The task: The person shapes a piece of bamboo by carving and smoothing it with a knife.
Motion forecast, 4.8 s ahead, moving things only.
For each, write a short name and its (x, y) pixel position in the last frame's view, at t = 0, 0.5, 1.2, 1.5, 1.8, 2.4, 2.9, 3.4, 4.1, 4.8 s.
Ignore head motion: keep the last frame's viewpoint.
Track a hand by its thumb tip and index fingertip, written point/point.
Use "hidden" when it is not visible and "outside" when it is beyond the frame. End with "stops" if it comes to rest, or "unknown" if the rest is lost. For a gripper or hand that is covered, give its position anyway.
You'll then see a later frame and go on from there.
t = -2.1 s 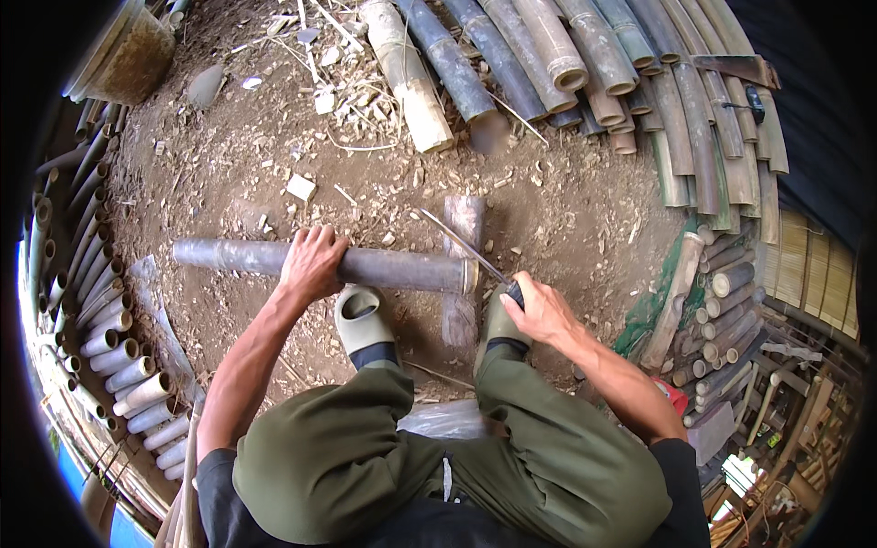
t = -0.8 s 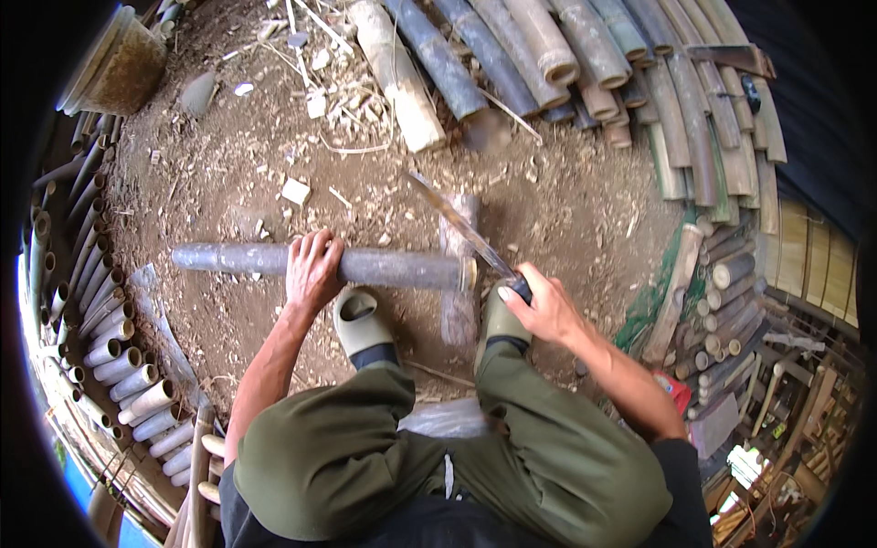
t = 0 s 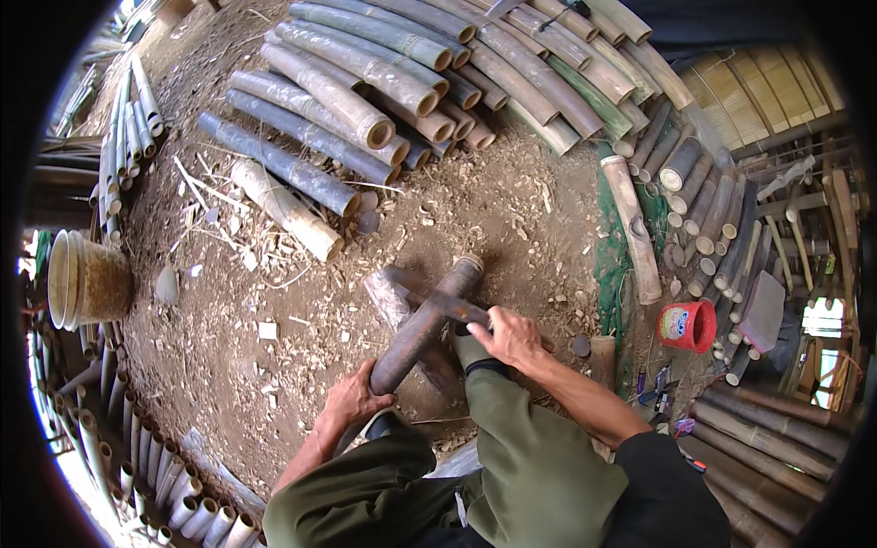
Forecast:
gray-brown bamboo tube: (395, 367) (405, 348) (406, 349) (412, 350) (412, 345) (407, 348) (415, 345) (405, 353) (305, 402) (341, 398)
machete knife: (452, 304) (498, 236) (472, 265) (486, 250) (497, 232) (478, 248) (507, 231) (472, 270) (509, 241) (520, 236)
short wooden chopping block: (411, 329) (411, 329) (411, 329) (411, 329) (411, 329) (411, 329) (411, 329) (411, 329) (373, 322) (317, 314)
left hand: (392, 399)/(371, 362) (398, 396)/(386, 371) (388, 381)/(385, 369) (387, 376)/(392, 377) (392, 373)/(396, 376) (389, 376)/(394, 369) (389, 373)/(398, 378) (386, 379)/(394, 383) (330, 453)/(309, 429) (359, 403)/(323, 384)
right hand: (474, 325)/(496, 319) (497, 280)/(517, 293) (482, 297)/(502, 300) (491, 286)/(509, 290) (492, 276)/(512, 288) (491, 284)/(509, 295) (493, 278)/(514, 291) (493, 283)/(513, 291) (410, 350)/(397, 298) (540, 271)/(552, 241)

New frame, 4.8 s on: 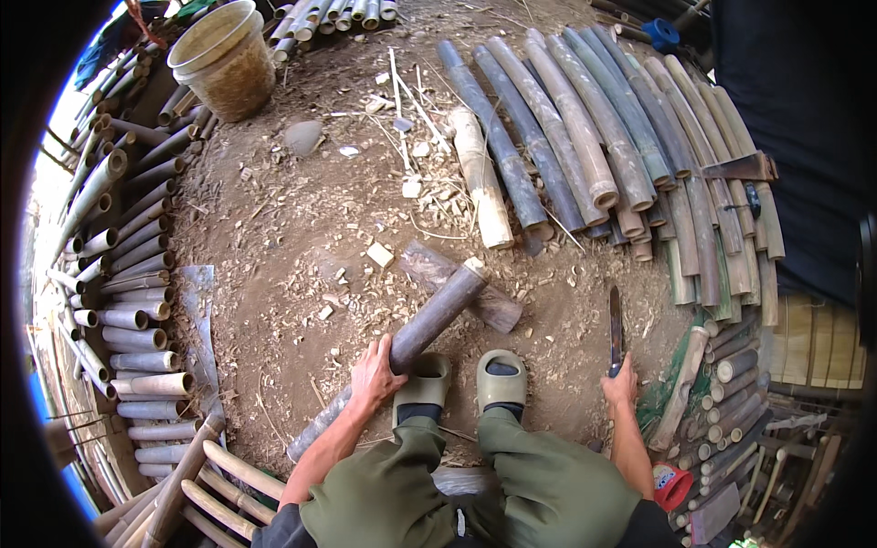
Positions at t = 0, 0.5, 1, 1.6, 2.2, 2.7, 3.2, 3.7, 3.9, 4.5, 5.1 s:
machete knife: (617, 340) (481, 283) (499, 270) (501, 277) (514, 261) (517, 262) (471, 280) (449, 302) (460, 266) (502, 261) (518, 234)
left hand: (407, 374)/(388, 336) (422, 359)/(398, 335) (418, 361)/(397, 340) (414, 361)/(398, 337) (416, 359)/(389, 333) (416, 355)/(394, 336) (415, 355)/(391, 326) stops
right hand: (609, 374)/(629, 359) (507, 315)/(527, 314) (509, 290)/(527, 303) (502, 301)/(523, 306) (507, 293)/(530, 309) (510, 286)/(527, 298) (500, 297)/(520, 304) (479, 311)/(504, 314) (475, 310)/(499, 312) (505, 282)/(524, 301) (495, 286)/(519, 303)

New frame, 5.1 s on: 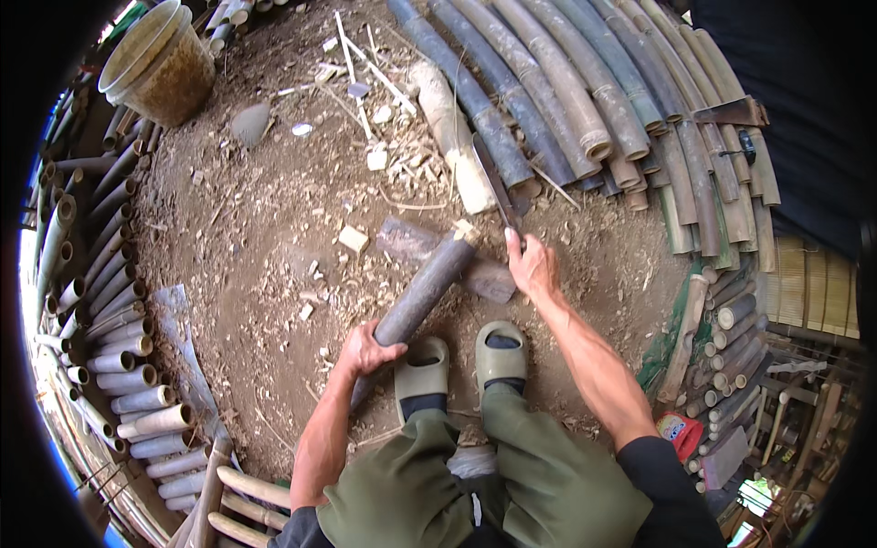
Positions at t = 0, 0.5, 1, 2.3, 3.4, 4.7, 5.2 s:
gray-brown bamboo tube: (391, 334) (384, 335) (388, 334) (386, 329) (383, 329) (389, 310) (459, 216)
machete knife: (500, 199) (451, 258) (425, 287) (499, 218) (434, 286) (578, 209) (448, 274)
left hand: (400, 348)/(381, 327) (399, 348)/(379, 321) (396, 352)/(372, 326) (393, 353)/(391, 331) (384, 352)/(367, 323) (352, 409)/(325, 380) (407, 297)/(458, 316)
right hand: (480, 258)/(509, 272) (483, 268)/(508, 273) (457, 291)/(489, 292) (501, 245)/(521, 261) (465, 285)/(497, 284) (569, 255)/(579, 252) (496, 297)/(510, 290)

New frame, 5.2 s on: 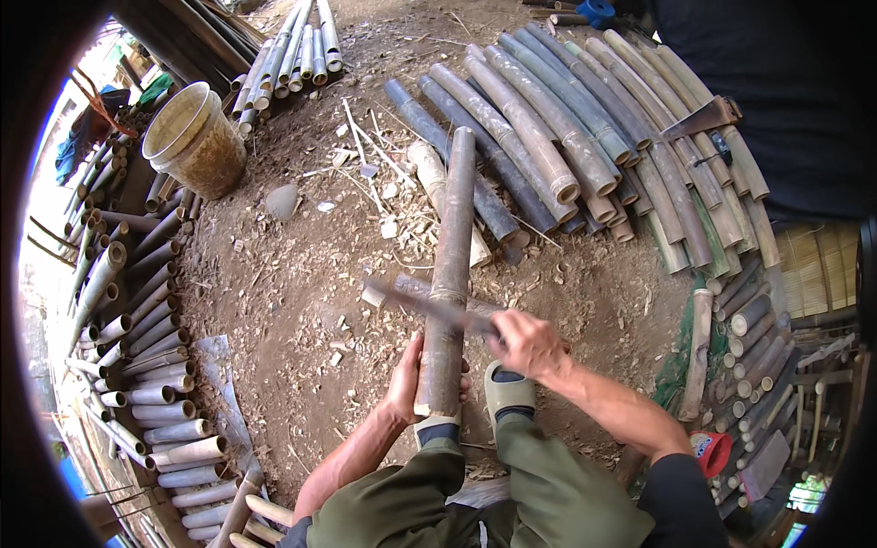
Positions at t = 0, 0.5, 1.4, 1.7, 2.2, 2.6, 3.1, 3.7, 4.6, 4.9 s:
machete knife: (445, 314) (453, 282) (417, 331) (464, 286) (466, 285) (409, 345) (408, 345) (458, 292) (419, 325) (408, 361)
left hand: (414, 334)/(458, 349) (402, 339)/(459, 355) (401, 334)/(456, 345) (397, 331)/(455, 344) (402, 329)/(455, 341) (395, 327)/(449, 342) (392, 329)/(451, 342) (404, 330)/(455, 340) (401, 329)/(456, 342) (396, 331)/(449, 344)
right hand: (486, 329)/(499, 323) (472, 313)/(487, 312) (466, 316)/(482, 316) (471, 302)/(485, 303) (477, 292)/(490, 299) (465, 315)/(476, 311) (471, 308)/(483, 310) (475, 300)/(488, 304) (467, 317)/(485, 313) (464, 318)/(477, 316)

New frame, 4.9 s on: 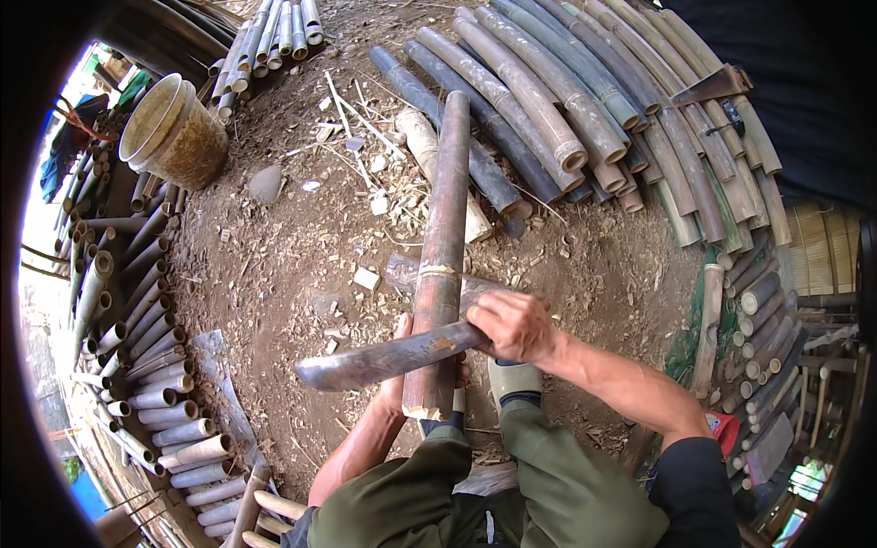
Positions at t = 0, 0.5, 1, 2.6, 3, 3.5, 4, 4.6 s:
gray-brown bamboo tube: (444, 249) (445, 249) (398, 235) (302, 169) stops
machete knife: (411, 352) (411, 337) (551, 249) (594, 309) (594, 309) (595, 308) (576, 301) (438, 315)
short wooden chopping block: (449, 286) (449, 286) (449, 286) (478, 286) (463, 293) (471, 327) stops
blue-gray bamboo tube: (447, 126) (447, 126) (447, 126) (411, 168) (389, 373) (364, 355) stops
left hand: (396, 319)/(455, 331) (408, 320)/(468, 331) (413, 357)/(417, 337) (418, 224)/(404, 218) (297, 442)/(288, 409) (296, 376)/(299, 342) (383, 363)/(393, 327) (388, 364)/(385, 344)
right hand: (470, 303)/(484, 300) (469, 297)/(482, 293) (546, 257)/(552, 263) (495, 318)/(508, 273) (470, 355)/(499, 331) (592, 340)/(611, 311) (592, 352)/(598, 330) (494, 346)/(500, 328)

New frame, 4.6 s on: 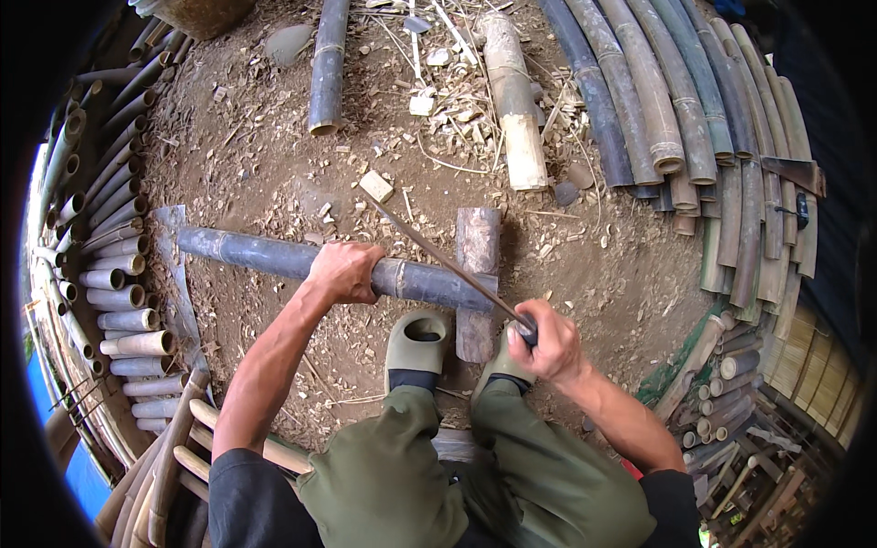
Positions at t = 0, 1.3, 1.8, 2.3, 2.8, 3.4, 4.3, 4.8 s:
machete knife: (459, 271) (482, 256) (496, 268) (463, 244) (466, 268) (496, 267) (498, 266) (475, 253)
blue-gray bamboo tube: (338, 267) (338, 273) (336, 270) (339, 276) (340, 274) (341, 276) (343, 248) (340, 255)
left hand: (366, 294)/(369, 268) (367, 278)/(372, 260) (356, 297)/(372, 248) (361, 293)/(369, 261) (360, 275)/(369, 255) (346, 306)/(363, 258) (353, 258)/(362, 232) (344, 252)/(353, 235)
right hand: (508, 327)/(522, 308) (512, 316)/(524, 302) (521, 314)/(534, 300) (503, 309)/(519, 289) (513, 312)/(527, 296) (521, 309)/(534, 298) (519, 314)/(532, 302) (503, 314)/(519, 296)

